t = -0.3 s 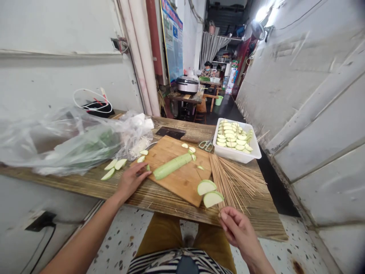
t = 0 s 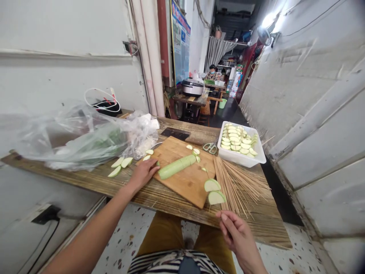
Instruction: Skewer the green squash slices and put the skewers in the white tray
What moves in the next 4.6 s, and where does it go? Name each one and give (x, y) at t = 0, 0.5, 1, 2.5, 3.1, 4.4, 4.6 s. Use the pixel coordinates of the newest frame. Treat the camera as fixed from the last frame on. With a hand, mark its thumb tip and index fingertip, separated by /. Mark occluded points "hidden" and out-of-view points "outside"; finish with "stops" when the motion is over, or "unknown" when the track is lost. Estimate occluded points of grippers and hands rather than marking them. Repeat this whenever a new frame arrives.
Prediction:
bamboo skewer with squash slices: (216, 195) (212, 198) (210, 199) (205, 203) (200, 206) (187, 188) (188, 190)
small green squash end piece: (158, 163) (166, 160) stops
left hand: (158, 166)/(159, 161) (162, 178)/(163, 167) (161, 179)/(161, 169) (165, 179)/(160, 168) (164, 177)/(162, 170) (162, 179)/(163, 168) (162, 177)/(163, 167)
right hand: (221, 214)/(216, 217) (218, 216)/(213, 220) (216, 217)/(212, 221) (211, 224)/(206, 226) (207, 227)/(201, 229) (194, 207)/(190, 209) (195, 209)/(191, 211)

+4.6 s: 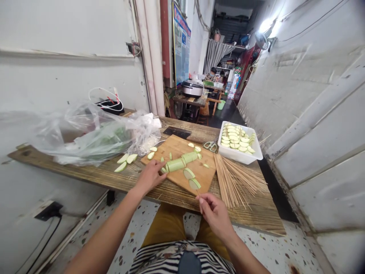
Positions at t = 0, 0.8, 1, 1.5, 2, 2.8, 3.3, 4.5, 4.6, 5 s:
bamboo skewer with squash slices: (193, 181) (197, 183) (192, 188) (183, 207) (190, 202) (189, 205) stops
half-moon green squash slice: (164, 170) (160, 161) (159, 161) (169, 173) (170, 172) (175, 169) (175, 170) (178, 172) (178, 173) (179, 175)
left hand: (166, 172)/(166, 163) (163, 165)/(156, 154) (159, 165)/(160, 158) (166, 171)/(171, 167) (168, 171)/(173, 166) (173, 169)/(179, 163) (174, 169)/(178, 164) (176, 171)/(181, 166) (177, 172)/(182, 167) (177, 171)/(184, 169)
right hand: (199, 197)/(196, 200) (202, 199)/(198, 201) (199, 205)/(196, 207) (190, 218)/(187, 225) (194, 213)/(188, 218) (195, 220)/(188, 229) stops

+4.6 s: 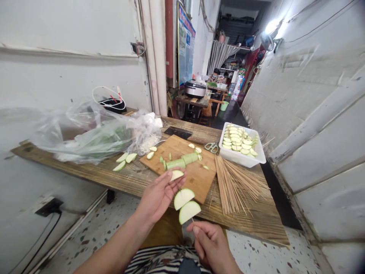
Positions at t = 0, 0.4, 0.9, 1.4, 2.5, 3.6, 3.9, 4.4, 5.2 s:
bamboo skewer with squash slices: (188, 209) (188, 209) (188, 209) (189, 210) (195, 194) (195, 197) (195, 200) (190, 202) (189, 207)
half-moon green squash slice: (176, 175) (177, 177) (178, 179) (181, 181) (191, 177) (188, 179) (188, 179) (184, 178) (180, 181)
left hand: (174, 174)/(180, 169) (175, 173)/(182, 171) (177, 175)/(182, 172) (181, 177)/(184, 174) (176, 182)/(180, 179) (200, 194)/(205, 196) (201, 195)/(206, 199) (186, 178)/(195, 181) (177, 171)/(187, 172)
right hand: (193, 225)/(184, 232) (193, 226)/(184, 232) (193, 225)/(184, 232) (193, 226)/(184, 234) (197, 213)/(190, 217) (196, 215)/(190, 230) (196, 215)/(194, 233) (192, 217)/(185, 229) (191, 220)/(184, 231)

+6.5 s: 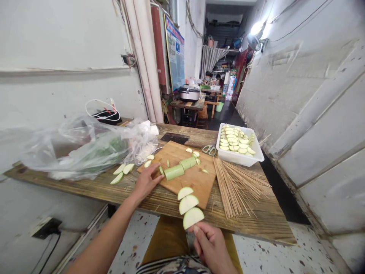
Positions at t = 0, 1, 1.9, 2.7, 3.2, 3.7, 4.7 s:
bamboo skewer with squash slices: (190, 211) (185, 218) stops
half-moon green squash slice: (185, 193) (177, 199) (178, 200) (179, 198) (179, 199) (182, 197) (180, 199)
half-moon green squash slice: (161, 171) (170, 183) (172, 184) (173, 183) (175, 184) (176, 185) (176, 187)
left hand: (164, 176)/(162, 164) (169, 180)/(175, 177) (172, 181)/(177, 179) (173, 179)/(178, 178) (174, 180)/(178, 178) (173, 181)/(181, 176) (176, 185)/(180, 181)
right hand: (193, 224)/(186, 235) (187, 231)/(183, 243) (188, 230)/(185, 243) (189, 229)/(184, 241) (189, 230)/(185, 243) (191, 229)/(185, 241) (187, 229)/(182, 244)

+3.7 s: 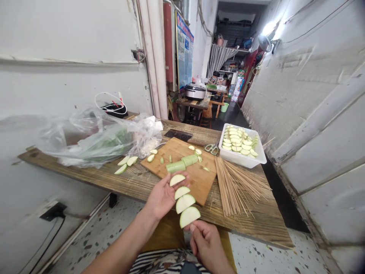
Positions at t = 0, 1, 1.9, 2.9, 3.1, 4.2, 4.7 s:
half-moon green squash slice: (177, 180) (177, 182) (180, 184) (179, 183) (179, 183) (180, 182) (185, 178)
left hand: (175, 175)/(182, 172) (177, 180)/(181, 177) (180, 182)/(184, 180) (176, 180)/(183, 177) (177, 179)/(184, 177) (170, 174)/(167, 168) (174, 180)/(180, 181)
right hand: (189, 222)/(182, 234) (186, 223)/(180, 236) (186, 223)/(181, 238) (188, 223)/(182, 235) (188, 222)/(182, 235) (191, 219)/(185, 230) (192, 216)/(185, 226)

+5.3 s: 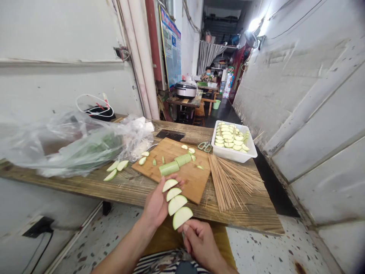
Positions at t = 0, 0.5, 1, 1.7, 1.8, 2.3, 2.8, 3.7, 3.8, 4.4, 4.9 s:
half-moon green squash slice: (170, 184) (172, 184) (174, 184) (175, 182) (175, 182) (121, 161) (128, 165) stops
half-moon green squash slice: hidden hidden hidden hidden hidden hidden (161, 171) (159, 172) (158, 173) (160, 177) (163, 181)
left hand: (168, 178)/(176, 176) (170, 179)/(176, 178) (172, 179)/(178, 178) (173, 176)/(178, 172) (175, 178)/(177, 174) (125, 162)/(128, 159) (165, 177)/(162, 164) (164, 177)/(159, 169) (164, 178)/(158, 168) (155, 177)/(164, 171) (158, 176)/(167, 173)
right hand: (182, 222)/(177, 236) (182, 222)/(178, 236) (182, 219)/(178, 233) (184, 217)/(178, 229) (183, 218)/(177, 231) (179, 226)/(175, 240) (184, 218)/(180, 229) (184, 219)/(179, 231) (184, 219)/(179, 232) (179, 226)/(175, 240) (180, 227)/(175, 241)

